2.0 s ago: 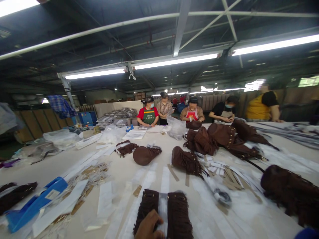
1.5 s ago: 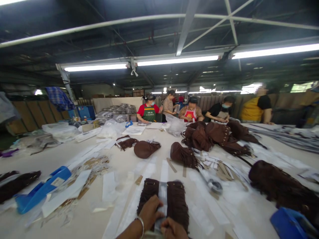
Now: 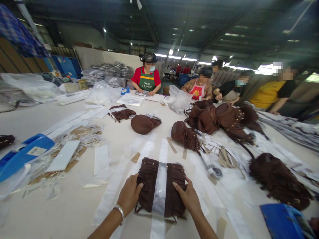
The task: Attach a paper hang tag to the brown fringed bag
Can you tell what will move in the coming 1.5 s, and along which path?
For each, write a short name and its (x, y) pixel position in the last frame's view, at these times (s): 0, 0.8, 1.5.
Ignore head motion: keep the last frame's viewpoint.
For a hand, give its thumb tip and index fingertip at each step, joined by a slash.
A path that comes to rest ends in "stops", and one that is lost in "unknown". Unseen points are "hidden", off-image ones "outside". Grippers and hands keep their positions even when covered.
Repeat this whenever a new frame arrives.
left hand: (141, 182)/(139, 173) (136, 183)/(137, 168) (116, 174)/(123, 170)
right hand: (176, 182)/(183, 177) (178, 183)/(174, 179) (176, 182)/(170, 179)

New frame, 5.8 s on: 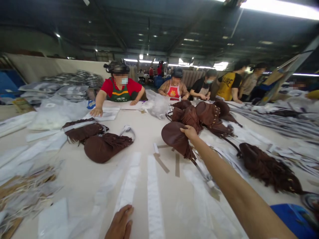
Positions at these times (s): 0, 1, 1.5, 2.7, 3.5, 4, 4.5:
brown fringed bucket bag with coiled straps: (177, 138) (173, 220) outside outside outside outside outside
left hand: (131, 220)/(134, 208) (128, 233)/(150, 230) outside/(144, 232) outside outside/(165, 225) outside/(165, 227) outside
right hand: (179, 129)/(180, 128) (179, 193)/(174, 184) outside outside (166, 192)/(169, 197) (165, 187)/(169, 190) outside

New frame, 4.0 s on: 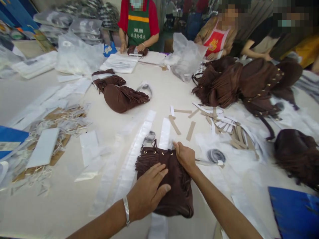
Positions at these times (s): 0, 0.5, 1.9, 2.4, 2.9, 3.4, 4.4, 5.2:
brown fringed bucket bag with coiled straps: (164, 181) (161, 192) (167, 196) (166, 192) (162, 184) (161, 193) (161, 191) (160, 182)
left hand: (166, 185)/(170, 168) (145, 214)/(140, 194) (143, 210)/(142, 187) (144, 206)/(142, 183) (140, 195)/(142, 185) (140, 194)/(143, 185) unknown
right hand: (175, 143)/(178, 147) (176, 218)/(169, 189) (204, 223)/(203, 202) (191, 218)/(185, 206) (185, 212)/(179, 203) (172, 214)/(162, 201) (164, 208)/(165, 202) (170, 213)/(163, 207)

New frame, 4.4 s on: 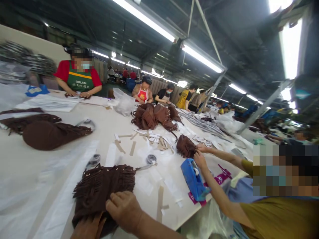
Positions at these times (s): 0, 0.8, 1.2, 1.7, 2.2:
right hand: (108, 209)/(109, 205) (116, 217)/(108, 218) (116, 224)/(106, 222) (116, 225)/(105, 224) (121, 227)/(103, 225)

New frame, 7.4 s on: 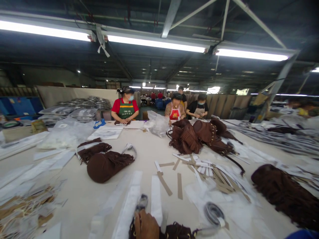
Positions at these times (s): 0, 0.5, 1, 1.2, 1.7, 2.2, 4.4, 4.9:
brown fringed bucket bag with coiled straps: (163, 232) outside outside outside outside outside outside outside

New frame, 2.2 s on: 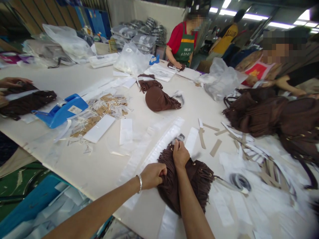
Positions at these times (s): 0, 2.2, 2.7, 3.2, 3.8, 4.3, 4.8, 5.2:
brown fringed bucket bag with coiled straps: (184, 179) (185, 174) (184, 179) (186, 180) (184, 179) (187, 179) (184, 177) (186, 187)
left hand: (160, 180)/(165, 177) (159, 179)/(159, 176) (156, 181)/(159, 178) (161, 177)/(167, 164) (170, 187)/(173, 172) unknown
right hand: (178, 142)/(177, 146) (182, 142)/(178, 144) (181, 141)/(179, 144) (180, 142)/(179, 145) (180, 142)/(180, 145) (170, 162)/(171, 156) (176, 179)/(177, 175) (185, 217)/(185, 205)

